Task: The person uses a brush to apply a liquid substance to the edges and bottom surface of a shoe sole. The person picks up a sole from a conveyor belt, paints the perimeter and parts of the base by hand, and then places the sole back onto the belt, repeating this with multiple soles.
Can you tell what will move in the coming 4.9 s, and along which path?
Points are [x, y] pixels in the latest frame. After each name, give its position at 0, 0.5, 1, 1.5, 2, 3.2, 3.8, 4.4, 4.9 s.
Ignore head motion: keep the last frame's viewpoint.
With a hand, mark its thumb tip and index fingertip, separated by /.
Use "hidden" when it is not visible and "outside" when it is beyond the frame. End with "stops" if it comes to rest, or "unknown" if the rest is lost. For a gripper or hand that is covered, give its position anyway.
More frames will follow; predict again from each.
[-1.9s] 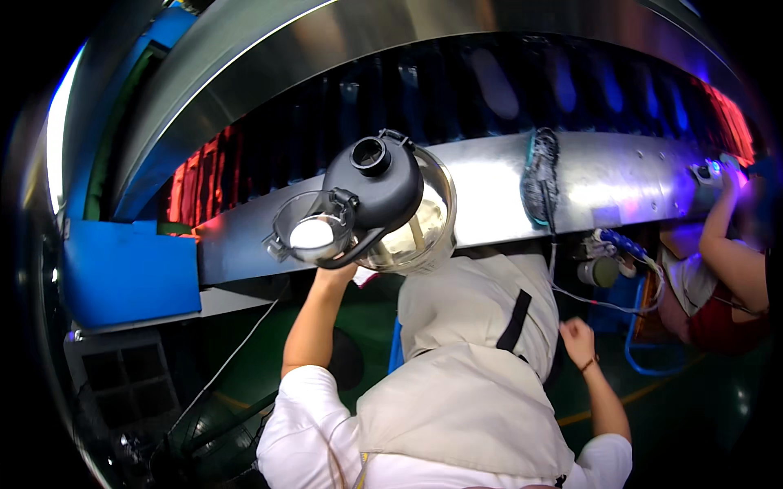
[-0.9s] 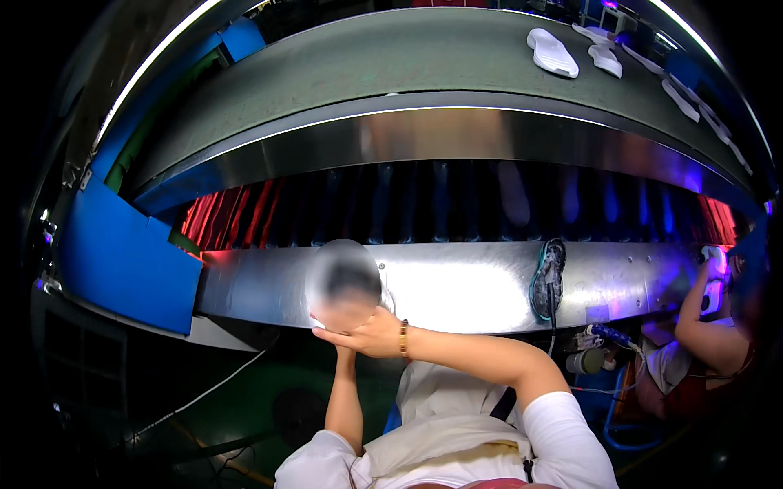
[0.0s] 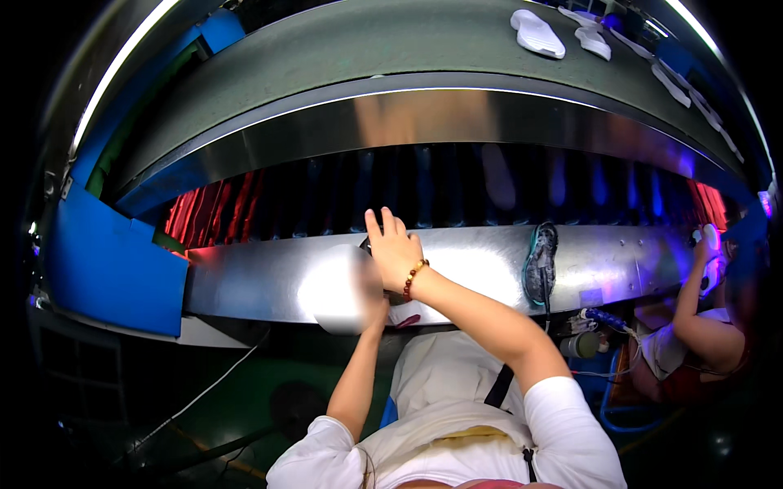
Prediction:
clear water bottle with black lid: [365, 279] [421, 253] [419, 267] [426, 253] [427, 259] [426, 258] [437, 252] [431, 253] [424, 255]
left hand: [387, 278]/[362, 264] [426, 275]/[391, 262] [417, 279]/[391, 256] [411, 282]/[389, 261] [419, 297]/[382, 254] [395, 279]/[374, 244] [441, 273]/[412, 227] [437, 276]/[397, 227] [425, 280]/[385, 232]
right hand: [362, 270]/[375, 215] [403, 261]/[421, 216] [434, 245]/[411, 203] [393, 263]/[387, 245] [444, 306]/[438, 288] [446, 249]/[427, 202] [439, 273]/[442, 223] [435, 276]/[442, 220] [427, 281]/[434, 222]

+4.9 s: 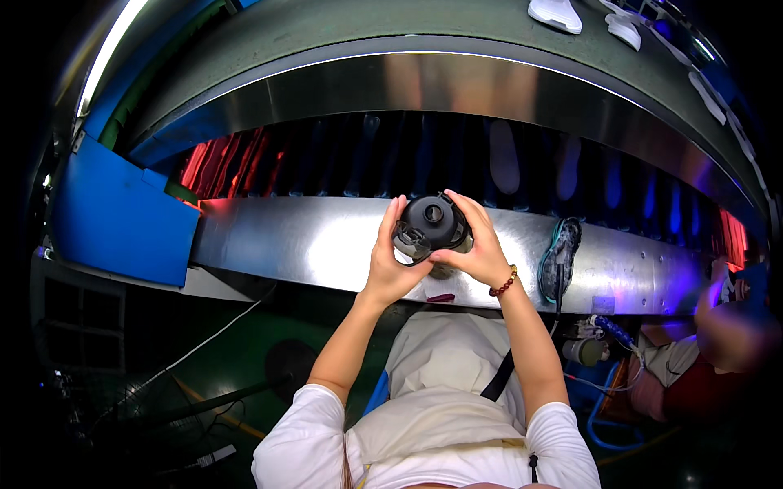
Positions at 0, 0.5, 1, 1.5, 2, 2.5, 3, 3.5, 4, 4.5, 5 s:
left hand: [432, 257]/[395, 200] [443, 249]/[412, 192] [438, 254]/[444, 188] [414, 219]/[422, 174] [441, 239]/[422, 198] [421, 238]/[431, 175] [413, 222]/[414, 188] [417, 249]/[399, 222] [437, 267]/[398, 224] [439, 264]/[398, 221] [434, 259]/[399, 216]
right hand: [434, 259]/[451, 195] [443, 242]/[458, 196] [452, 251]/[474, 212] [466, 239]/[459, 213] [428, 263]/[437, 228] [419, 246]/[422, 201] [414, 272]/[432, 226] [403, 218]/[394, 200] [450, 262]/[460, 266] [411, 260]/[414, 235] [402, 254]/[403, 214]

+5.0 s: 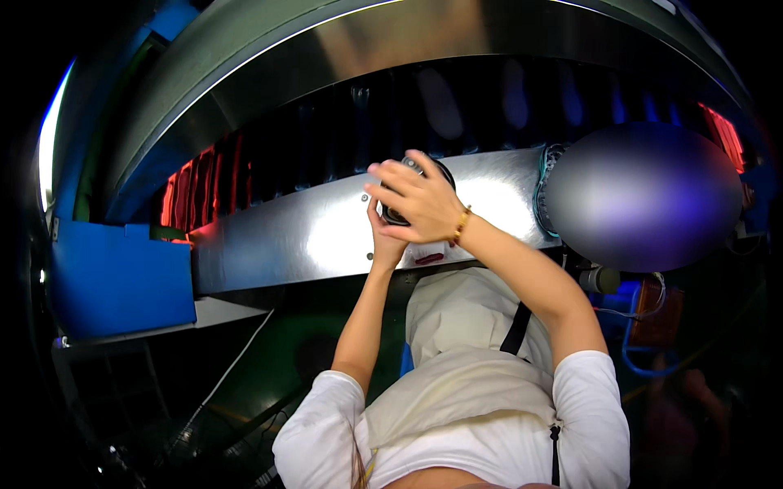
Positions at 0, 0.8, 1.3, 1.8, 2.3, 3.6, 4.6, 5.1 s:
clear water bottle with black lid: [416, 196] [390, 195] [335, 222] stops
white glove with maroon cuff: [427, 253] [406, 248] [367, 254] stops
left hand: [424, 222]/[377, 188] [389, 215]/[360, 188] [331, 245]/[302, 228] [290, 308]/[296, 236] [468, 303]/[459, 290] [422, 272]/[413, 266] [445, 44]/[448, 4] outside
right hand: [388, 226]/[377, 187] [422, 285]/[418, 255] [388, 294]/[381, 264] [563, 260]/[543, 259] [527, 299]/[525, 285] [476, 272]/[470, 262] [571, 253]/[539, 260] [556, 258]/[537, 258]

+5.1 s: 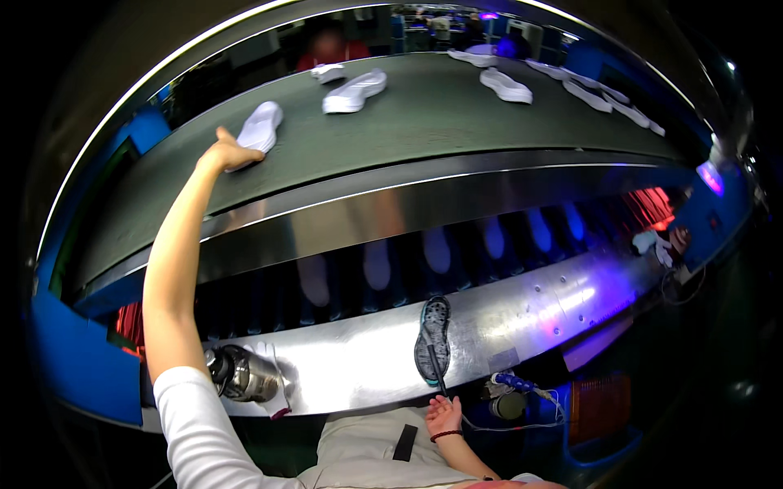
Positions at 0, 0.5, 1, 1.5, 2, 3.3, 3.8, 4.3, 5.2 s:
black brush with hose: [436, 367] [443, 350] [469, 352] [471, 362] [464, 363] [391, 394] [403, 407] [413, 399] [431, 427]
white shoe sole: [355, 92] [357, 88] [293, 188] [334, 298] [361, 372] [350, 376] [312, 356] [305, 342] [380, 391]
left hand: [264, 156]/[219, 125] [361, 115]/[348, 93] [306, 211]/[276, 195] [281, 350]/[334, 314] [324, 357]/[378, 357] [315, 352]/[366, 343] [276, 346]/[334, 327] [261, 334]/[322, 311] [356, 373]/[377, 382]
right hand: [457, 395]/[437, 398] [439, 355]/[440, 342] [455, 346]/[455, 341] [465, 358]/[461, 348] [457, 365]/[453, 352] [367, 396]/[359, 385] [381, 412]/[370, 403] [394, 412]/[384, 398] [404, 435]/[390, 425]

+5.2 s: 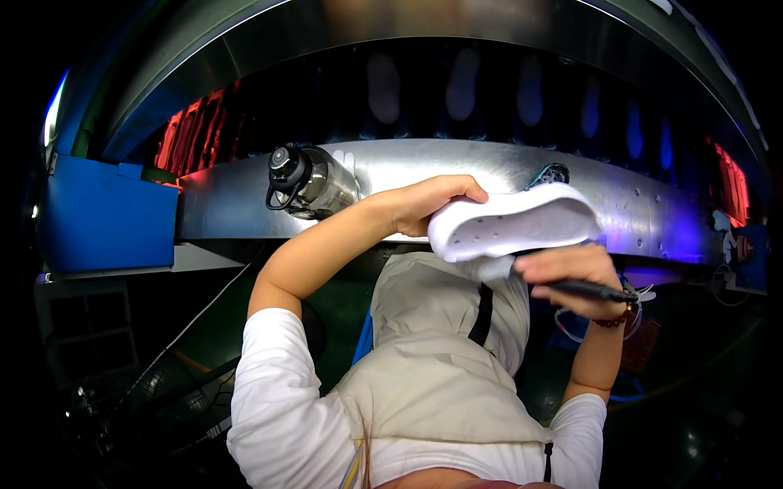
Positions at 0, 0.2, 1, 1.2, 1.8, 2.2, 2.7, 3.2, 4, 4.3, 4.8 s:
black brush with hose: [563, 285] [562, 293] [536, 241] [506, 285] [500, 236] [537, 274] [549, 270] [554, 294] [592, 303] [597, 289] [611, 222]
white shoe sole: [514, 224] [494, 234] [463, 199] [454, 198] [429, 182] [456, 166] [458, 161] [503, 150] [540, 233] [526, 228] [534, 203]
left hand: [489, 193]/[498, 213] [486, 196]/[492, 217] [420, 153]/[489, 168] [407, 162]/[476, 171] [352, 181]/[412, 153] [372, 160]/[444, 128] [384, 131]/[473, 116] [467, 159]/[506, 141] [535, 192]/[543, 211] [531, 202]/[536, 213] [516, 175]/[538, 196]
right hand: [535, 286]/[528, 269] [540, 296]/[531, 280] [525, 243]/[523, 227] [483, 271]/[480, 259] [476, 237]/[464, 224] [517, 273]/[511, 255] [533, 282]/[532, 259] [542, 290]/[539, 270] [560, 308]/[552, 294] [574, 296]/[568, 280] [604, 214]/[602, 201]

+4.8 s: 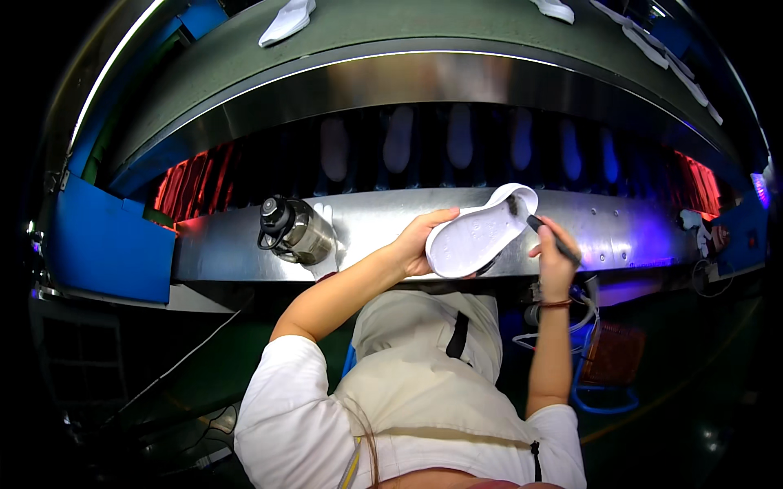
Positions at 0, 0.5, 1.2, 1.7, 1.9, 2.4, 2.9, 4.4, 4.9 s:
black brush with hose: [549, 236] [556, 257] [538, 265] [554, 262] [574, 263] [547, 245] [514, 299] [552, 287] [536, 295]
white shoe sole: [481, 232] [414, 48] [339, 14] stops
white shoe sole: [553, 9] [553, 9] [543, 1] [489, 60] [491, 108] [491, 246] [470, 229] [475, 183] [540, 240]
left hand: [456, 208]/[480, 224] [372, 43]/[429, 37] [553, 23]/[546, 7] [438, 66]/[434, 51] [453, 168]/[470, 144] [454, 217]/[507, 244] [446, 207]/[492, 223] [425, 172]/[489, 173] [492, 219]/[514, 233]
right hand: [540, 230]/[539, 220] [559, 255]/[550, 242] [531, 261]/[530, 249] [547, 254]/[546, 245] [567, 254]/[566, 245] [539, 240]/[537, 230] [497, 286]/[496, 275] [531, 290]/[530, 273] [521, 303]/[518, 283]

